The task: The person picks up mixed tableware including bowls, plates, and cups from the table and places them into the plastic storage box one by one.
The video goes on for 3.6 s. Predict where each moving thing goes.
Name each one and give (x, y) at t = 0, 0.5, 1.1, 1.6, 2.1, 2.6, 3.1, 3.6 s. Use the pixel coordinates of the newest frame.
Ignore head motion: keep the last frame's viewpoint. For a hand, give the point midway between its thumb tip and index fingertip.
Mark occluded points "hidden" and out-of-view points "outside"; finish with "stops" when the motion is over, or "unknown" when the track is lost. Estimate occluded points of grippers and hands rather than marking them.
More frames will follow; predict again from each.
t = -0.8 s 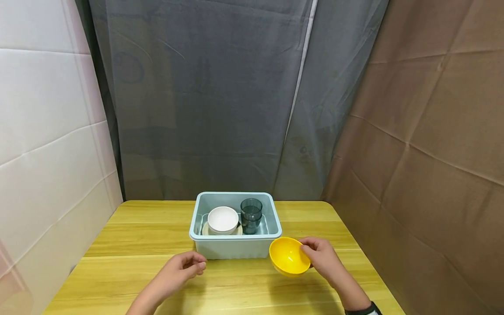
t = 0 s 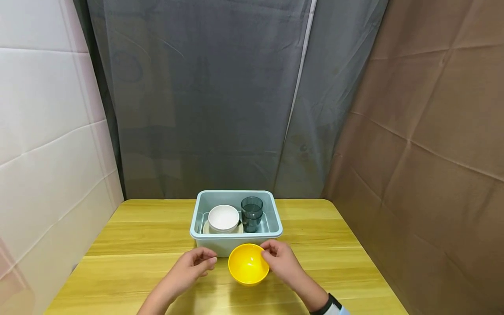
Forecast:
yellow plastic bowl: (249, 264) (235, 266) (232, 266) (230, 267) (229, 268) (226, 253) (223, 222) (224, 206)
left hand: (222, 259) (228, 256) (224, 260) (222, 260) (221, 258) (218, 244) (217, 214) (219, 198)
right hand: (264, 252) (253, 256) (250, 257) (249, 259) (251, 261) (260, 265) (262, 270) (263, 272)

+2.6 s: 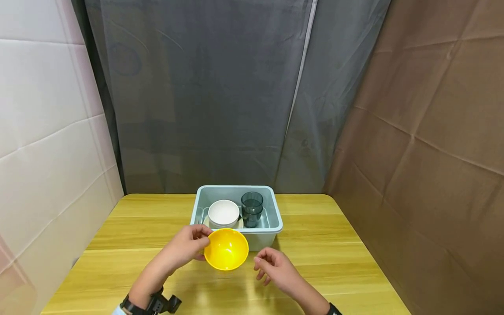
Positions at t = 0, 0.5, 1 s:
yellow plastic bowl: (226, 249) (223, 218) (224, 202)
left hand: (218, 240) (216, 210) (219, 194)

